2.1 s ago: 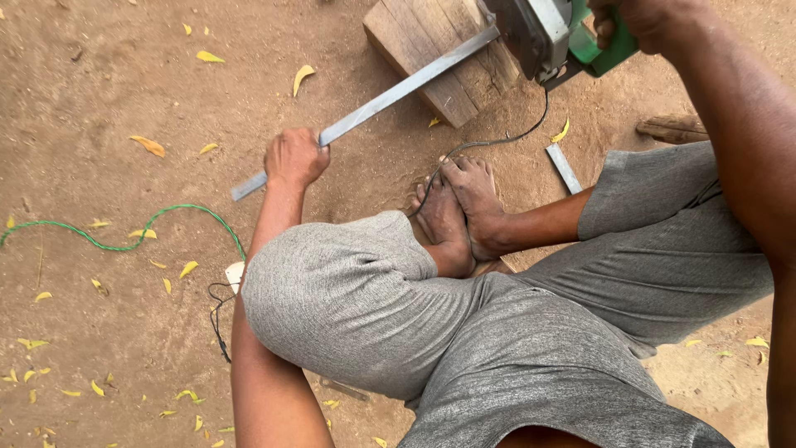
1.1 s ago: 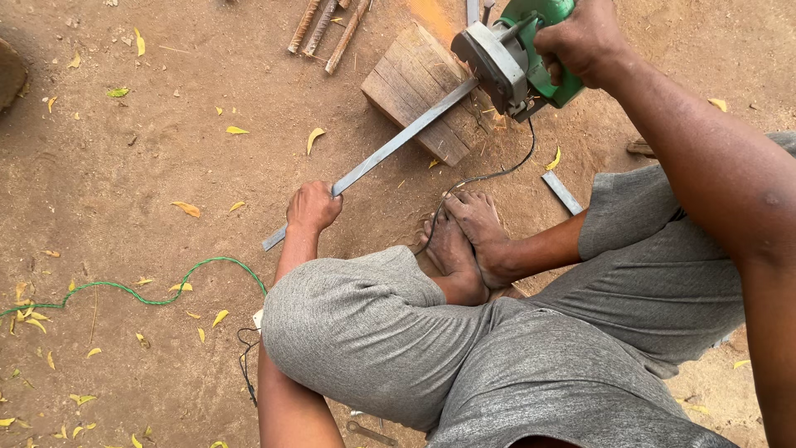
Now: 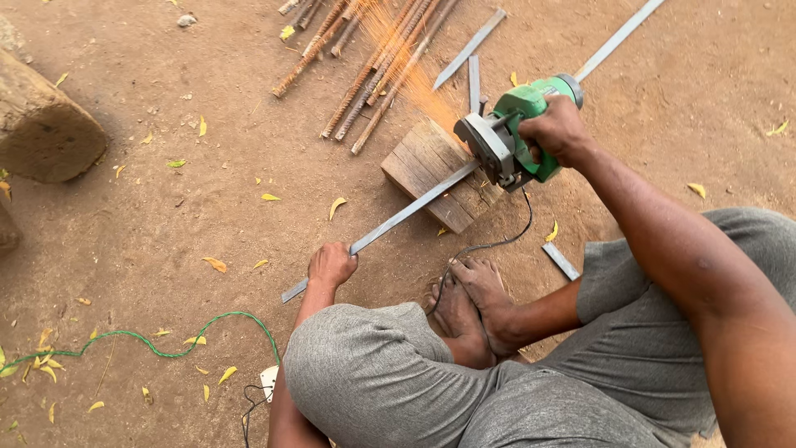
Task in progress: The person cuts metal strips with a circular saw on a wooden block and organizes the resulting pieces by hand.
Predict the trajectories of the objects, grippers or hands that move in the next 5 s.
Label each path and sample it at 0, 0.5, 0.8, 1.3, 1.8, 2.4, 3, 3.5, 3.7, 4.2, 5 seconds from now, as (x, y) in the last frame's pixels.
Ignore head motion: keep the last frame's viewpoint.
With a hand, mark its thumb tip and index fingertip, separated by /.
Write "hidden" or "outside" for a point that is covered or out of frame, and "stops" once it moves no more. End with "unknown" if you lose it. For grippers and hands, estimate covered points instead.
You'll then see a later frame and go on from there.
green circular saw: (512, 131) (520, 134) (542, 129) (573, 95) (525, 146) (501, 163) stops
pointed metal strip: (379, 231) (382, 228) (387, 226) (420, 188) (447, 187) (457, 196) stops
left hand: (349, 253)/(346, 263) (350, 254)/(346, 261) (361, 252)/(349, 246) (394, 222)/(387, 224) (441, 251)/(440, 256) (457, 229)/(455, 235) (458, 223)/(458, 231) stops
right hand: (525, 133)/(522, 127) (531, 137)/(528, 130) (550, 128)/(553, 120) (584, 99)/(583, 97) (545, 120)/(549, 125) (520, 145)/(521, 141) (519, 151)/(520, 150) (516, 154)/(513, 145) (515, 154)/(513, 148) (516, 156)/(513, 149) (520, 157)/(518, 157)

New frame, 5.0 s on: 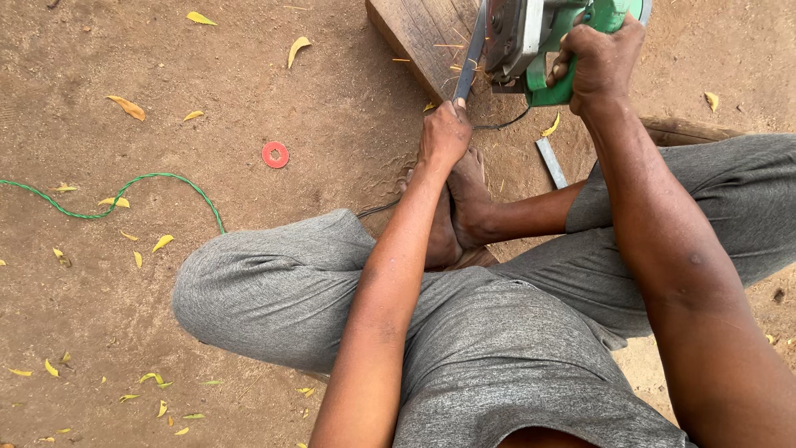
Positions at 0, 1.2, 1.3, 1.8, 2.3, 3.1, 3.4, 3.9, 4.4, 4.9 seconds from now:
green circular saw: (547, 42) (533, 8) (532, 5) (534, 22) (536, 21) (536, 5) (536, 2) outside outside outside
right hand: (574, 36)/(571, 34) outside outside (568, 10)/(564, 10) (563, 17)/(558, 17) outside outside outside outside outside

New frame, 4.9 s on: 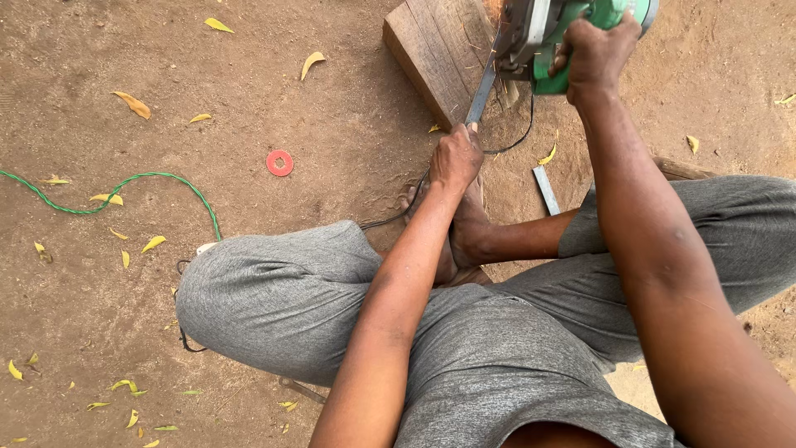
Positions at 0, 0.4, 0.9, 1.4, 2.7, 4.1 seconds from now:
green circular saw: (555, 35) (562, 48) (570, 50) (567, 55) (656, 79) (636, 94)
pointed metal strip: (483, 91) (482, 85) (487, 90) (482, 86) outside outside
left hand: (471, 135)/(466, 140) (474, 130)/(469, 137) (475, 134)/(469, 139) (473, 127)/(467, 136) (431, 40)/(413, 54) (227, 23)/(207, 43)
right hand: (579, 28)/(580, 27) (586, 46)/(586, 45) (585, 50)/(584, 47) (587, 59)/(586, 55) (695, 73)/(691, 79) (706, 74)/(694, 80)

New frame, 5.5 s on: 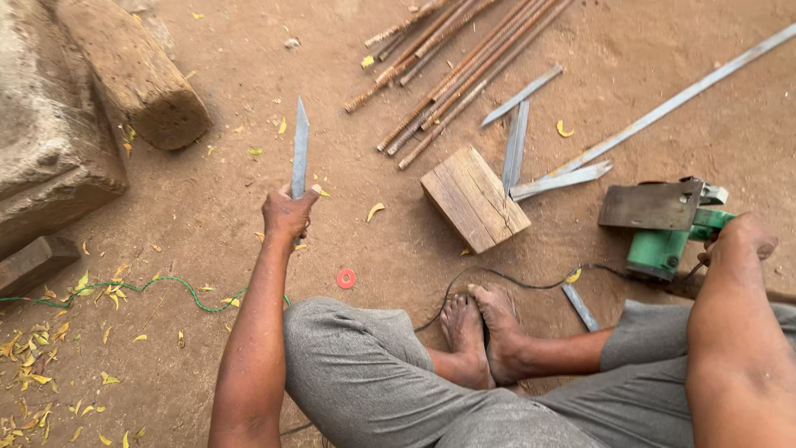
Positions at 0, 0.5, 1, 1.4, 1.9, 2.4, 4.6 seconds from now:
pointed metal strip: (300, 162) (320, 153) (425, 210) (435, 221) (423, 211) (426, 246) (429, 234)
pointed metal strip: (517, 147) (517, 147) (515, 135) (474, 164) (430, 211) hidden hidden
pointed metal strip: (509, 152) (509, 152) (509, 152) (509, 152) (509, 152) (509, 152) (496, 168)
left hand: (318, 191)/(308, 202) (344, 171)/(342, 192) (443, 226)/(441, 219) (457, 227)/(455, 228) (449, 232)/(452, 244) (444, 240)/(450, 252) (444, 231)/(447, 238)
right hand: (702, 251)/(736, 240) (591, 143)/(592, 142) (516, 168)/(507, 168) (470, 184)/(480, 187) (556, 114)/(549, 105) (535, 95)/(528, 91) (498, 158)/(499, 149)

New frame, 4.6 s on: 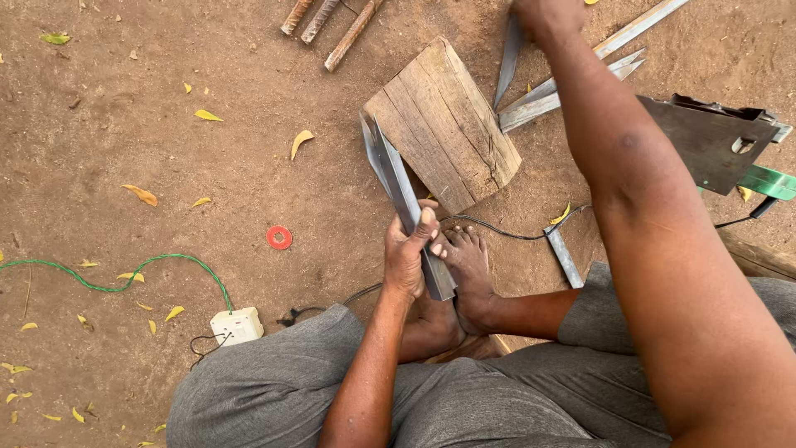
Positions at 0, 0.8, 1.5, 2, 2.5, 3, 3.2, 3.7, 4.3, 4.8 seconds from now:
pointed metal strip: (408, 209) (420, 215) (396, 223) (398, 227) (459, 223) (634, 415) outside (649, 417) (637, 382) hidden
pointed metal strip: (507, 60) (445, 150) hidden hidden hidden hidden hidden hidden hidden hidden
pointed metal strip: (553, 100) (553, 100) (581, 93) hidden hidden hidden hidden hidden hidden hidden
pointed metal strip: (563, 258) (563, 258) (563, 258) (563, 258) (563, 258) (563, 258) (563, 258) (563, 258) (595, 308) hidden
left hand: (430, 215)/(433, 207) (410, 239)/(449, 210) (422, 227)/(421, 223) (415, 264)/(434, 235) (464, 270)/(436, 234) outside/(588, 425) outside/(614, 427) (471, 262)/(469, 247) (419, 264)/(413, 246) (439, 262)/(432, 245)
right hand: (514, 47)/(518, 27) (463, 246)/(454, 240) (563, 88)/(563, 95) (449, 251)/(458, 230) (432, 299)/(413, 267) outside/(623, 407) outside (659, 396)/(667, 398) (581, 312)/(581, 313) (583, 307)/(587, 307)

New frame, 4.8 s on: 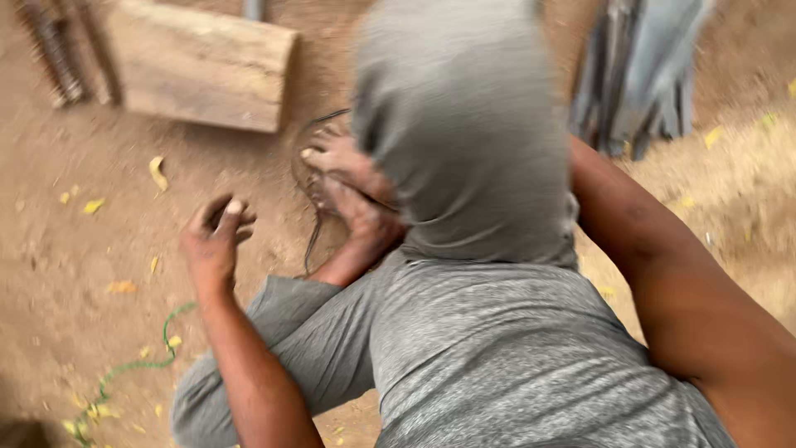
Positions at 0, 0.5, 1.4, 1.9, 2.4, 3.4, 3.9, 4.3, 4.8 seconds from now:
long flat metal bar: (254, 10) (225, 32) (181, 77) (102, 231) (127, 302) (158, 176) (160, 165) (162, 179) (159, 182)
dark metal strip: hidden hidden hidden (252, 14) (167, 234) (180, 111) (180, 103) (188, 111) (189, 117)
left hand: (235, 205)/(230, 196) (218, 68)/(219, 61) (190, 169)/(195, 173) (164, 163)/(136, 146) (178, 186)/(186, 190) (189, 151)/(184, 154) (187, 144)/(187, 139) (202, 163)/(190, 158) (202, 166)/(188, 161)
right hand: (446, 102)/(461, 96) (295, 210)/(288, 192) (277, 197)/(268, 179) (270, 208)/(268, 194) (252, 163)/(260, 154) (279, 176)/(280, 172) (232, 168)/(241, 161) (163, 51)/(167, 53) outside

